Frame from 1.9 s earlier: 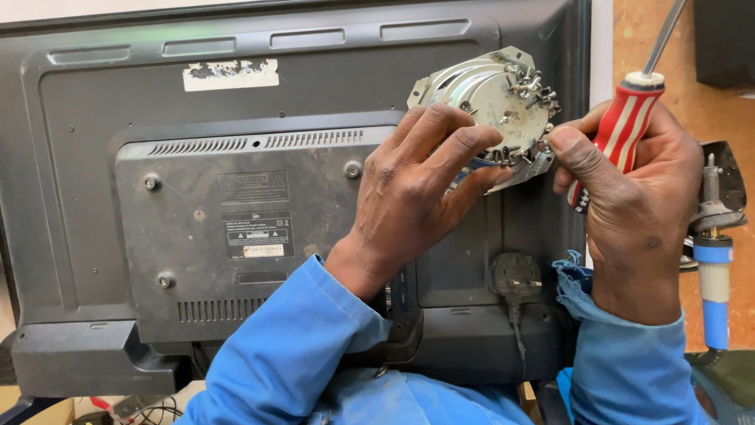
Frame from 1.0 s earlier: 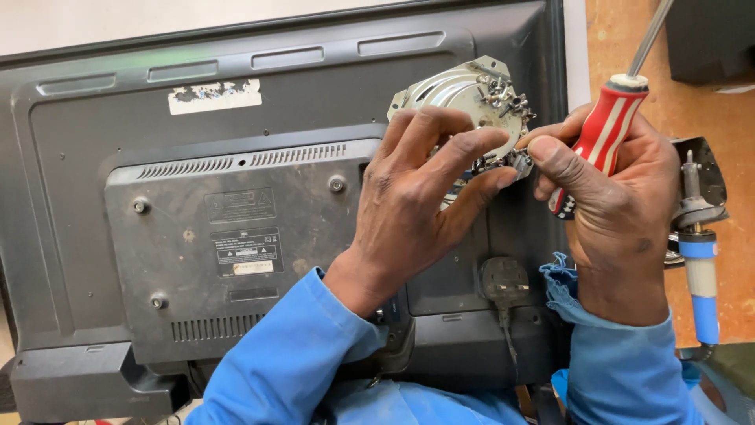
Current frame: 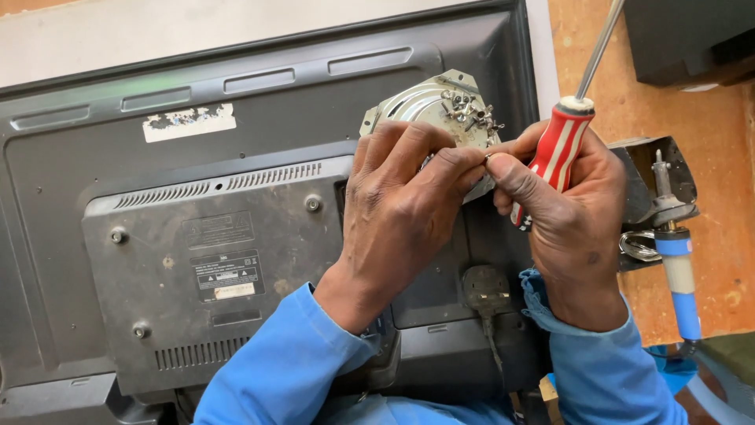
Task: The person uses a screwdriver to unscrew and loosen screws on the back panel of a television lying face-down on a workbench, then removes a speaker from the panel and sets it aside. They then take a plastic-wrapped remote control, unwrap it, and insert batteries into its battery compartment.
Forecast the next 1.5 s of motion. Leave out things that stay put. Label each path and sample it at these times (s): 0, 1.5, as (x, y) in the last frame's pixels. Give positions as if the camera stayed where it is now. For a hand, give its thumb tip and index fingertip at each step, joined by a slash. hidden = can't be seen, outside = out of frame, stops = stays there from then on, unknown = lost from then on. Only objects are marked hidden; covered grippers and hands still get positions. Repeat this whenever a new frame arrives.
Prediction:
red and white striped screwdriver: (567, 128) (479, 322)
left hand: (477, 158)/(477, 158) (212, 291)/(204, 283)
right hand: (490, 158)/(510, 159) (504, 370)/(498, 302)

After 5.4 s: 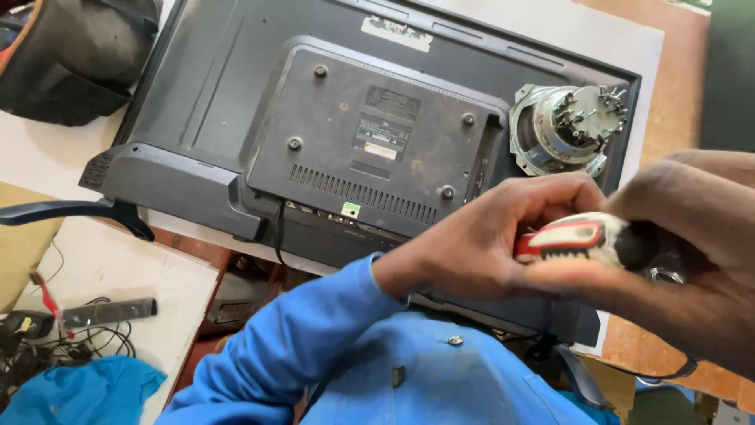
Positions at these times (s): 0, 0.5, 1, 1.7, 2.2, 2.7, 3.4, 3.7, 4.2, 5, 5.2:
red and white striped screwdriver: (554, 241) (567, 252) (540, 259) (531, 255) (557, 255) (547, 220) (533, 170) (484, 186) (360, 199) stops
left hand: (601, 283)/(590, 249) (616, 297)/(627, 267) (461, 278)/(502, 245) (445, 263)/(475, 255) (444, 261)/(465, 239) (436, 254)/(465, 239) (442, 250)/(466, 249) (335, 240)/(352, 246) (284, 222)/(236, 161) (271, 209)/(279, 202) (304, 242)/(303, 207)

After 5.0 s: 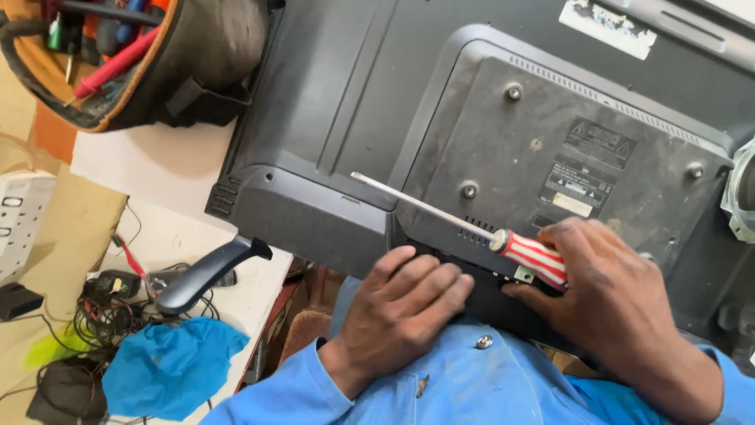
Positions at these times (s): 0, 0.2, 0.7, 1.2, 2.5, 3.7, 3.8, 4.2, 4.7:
red and white striped screwdriver: (517, 248) (519, 245) (555, 223) (545, 218) outside outside outside outside outside
left hand: (459, 290)/(462, 276) (482, 320)/(472, 267) (482, 311)/(488, 278) (512, 330)/(551, 306) (711, 338)/(661, 331) outside outside outside outside
right hand: (509, 294)/(545, 244) (516, 290)/(550, 240) (543, 285)/(569, 248) (533, 264)/(567, 246) outside/(733, 282) outside outside outside outside

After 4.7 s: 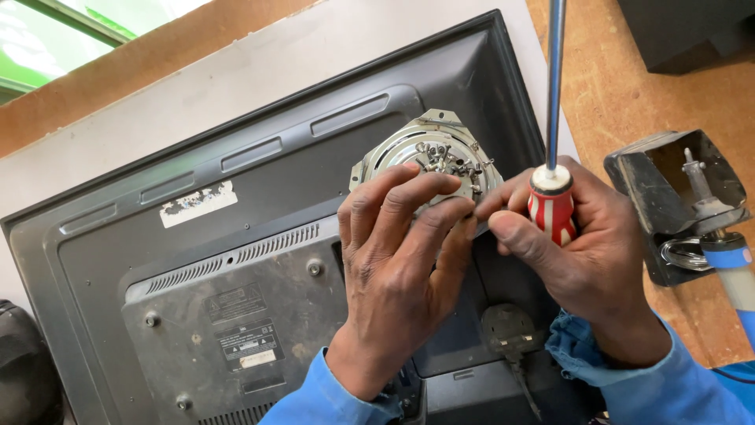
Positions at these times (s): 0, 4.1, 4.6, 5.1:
red and white striped screwdriver: (551, 196) outside outside outside
left hand: (469, 216)/(465, 210) outside outside outside

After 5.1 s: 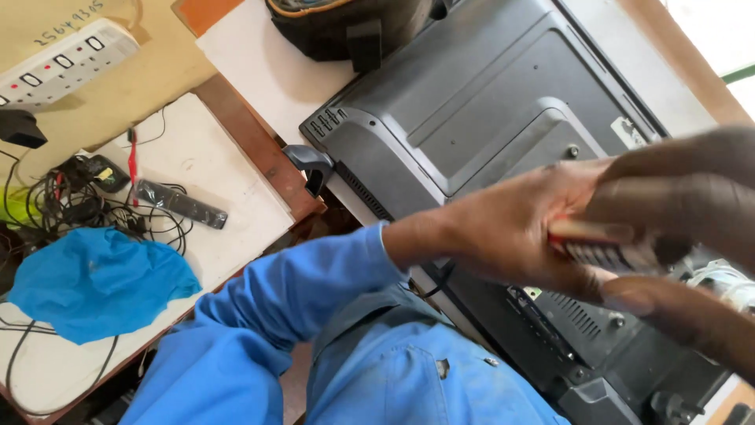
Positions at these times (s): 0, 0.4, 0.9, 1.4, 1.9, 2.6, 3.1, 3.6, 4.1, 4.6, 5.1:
red and white striped screwdriver: (578, 238) (586, 239) (631, 211) outside outside (721, 324) (729, 331) outside outside outside outside
silver speaker with screws on its magnet: hidden hidden hidden (707, 320) (707, 320) (707, 320) (707, 320) (717, 322) (692, 312) outside outside
left hand: (610, 292)/(653, 239) (662, 292)/(685, 212) (693, 299)/(699, 243) (623, 280)/(698, 154) (623, 227)/(619, 157) (625, 215)/(613, 133) (633, 225)/(606, 144) outside outside outside outside
right hand: (637, 171)/(573, 129) (576, 295)/(596, 198) (624, 215)/(695, 215) outside outside (708, 322)/(682, 309) (722, 333)/(691, 321) outside outside outside outside

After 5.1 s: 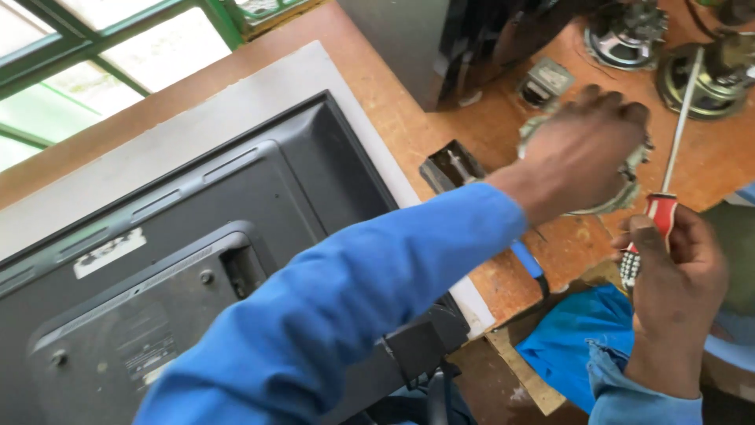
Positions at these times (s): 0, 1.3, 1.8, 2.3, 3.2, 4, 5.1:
left hand: (608, 165)/(624, 135) (571, 211)/(559, 178) (417, 317)/(410, 278) outside outside outside outside

